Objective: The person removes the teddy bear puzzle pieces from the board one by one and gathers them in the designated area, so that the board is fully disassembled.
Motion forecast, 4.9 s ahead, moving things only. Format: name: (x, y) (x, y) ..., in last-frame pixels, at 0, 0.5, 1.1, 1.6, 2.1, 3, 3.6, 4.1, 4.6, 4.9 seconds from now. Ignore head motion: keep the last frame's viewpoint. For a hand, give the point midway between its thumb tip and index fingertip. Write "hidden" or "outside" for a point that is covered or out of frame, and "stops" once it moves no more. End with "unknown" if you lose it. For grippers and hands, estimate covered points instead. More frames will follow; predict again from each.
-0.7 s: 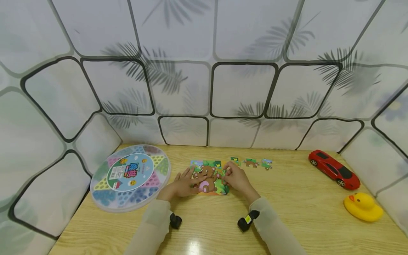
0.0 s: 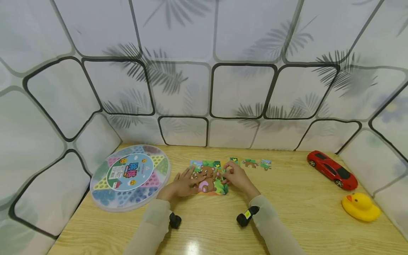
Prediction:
brown and green bear-paw puzzle piece: (219, 174) (220, 174) (231, 172) (258, 164) (280, 160) (280, 166) stops
right hand: (222, 172) (223, 171) (235, 166) (262, 159) (286, 157) (284, 160) (288, 160) (287, 160) (269, 155) (242, 161)

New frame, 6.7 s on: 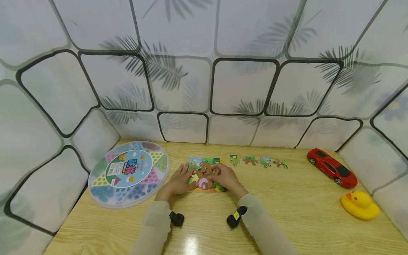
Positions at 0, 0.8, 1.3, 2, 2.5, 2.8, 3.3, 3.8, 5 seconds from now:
brown bear-body puzzle piece: (207, 171) (207, 171) (208, 171) (208, 170) (208, 171) (210, 172) (228, 172) (247, 174) (247, 175)
right hand: (209, 173) (210, 172) (211, 170) (212, 169) (213, 168) (215, 167) (231, 166) (249, 169) (251, 170)

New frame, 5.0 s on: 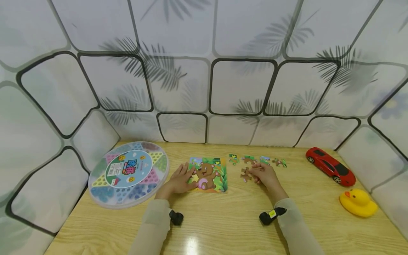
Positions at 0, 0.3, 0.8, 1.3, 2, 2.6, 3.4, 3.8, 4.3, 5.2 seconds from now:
right hand: (250, 169) (250, 169) (250, 169) (235, 168) (206, 172) (201, 173) stops

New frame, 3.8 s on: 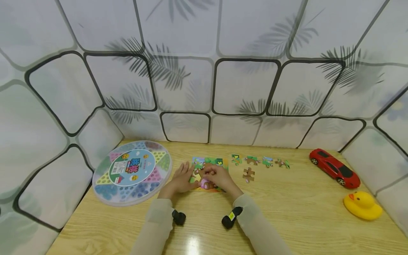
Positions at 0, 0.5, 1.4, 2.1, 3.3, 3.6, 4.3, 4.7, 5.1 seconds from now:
right hand: (203, 173) (203, 174) (204, 172) (205, 172) (206, 171) (206, 171) (206, 171) (206, 170) (214, 168)

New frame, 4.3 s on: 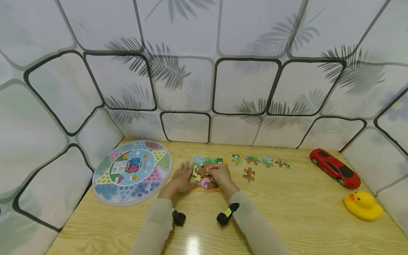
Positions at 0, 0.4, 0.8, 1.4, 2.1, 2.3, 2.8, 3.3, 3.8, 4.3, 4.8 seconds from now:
brown, green and yellow puzzle piece: (200, 171) (200, 171) (207, 170) (235, 168) (264, 172) (266, 174) stops
right hand: (206, 171) (207, 170) (214, 167) (241, 165) (270, 169) (271, 171) (272, 172) (273, 172) (273, 171) (253, 168) (228, 176)

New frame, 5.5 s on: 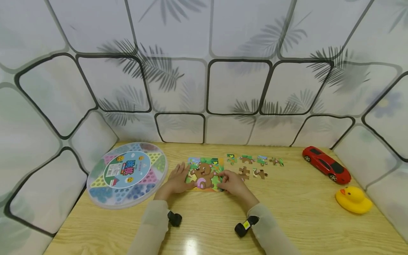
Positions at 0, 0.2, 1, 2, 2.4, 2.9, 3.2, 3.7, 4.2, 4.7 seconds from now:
right hand: (216, 180) (216, 180) (216, 180) (217, 179) (217, 179) (217, 179) (217, 178) (217, 176) (217, 174) (222, 172)

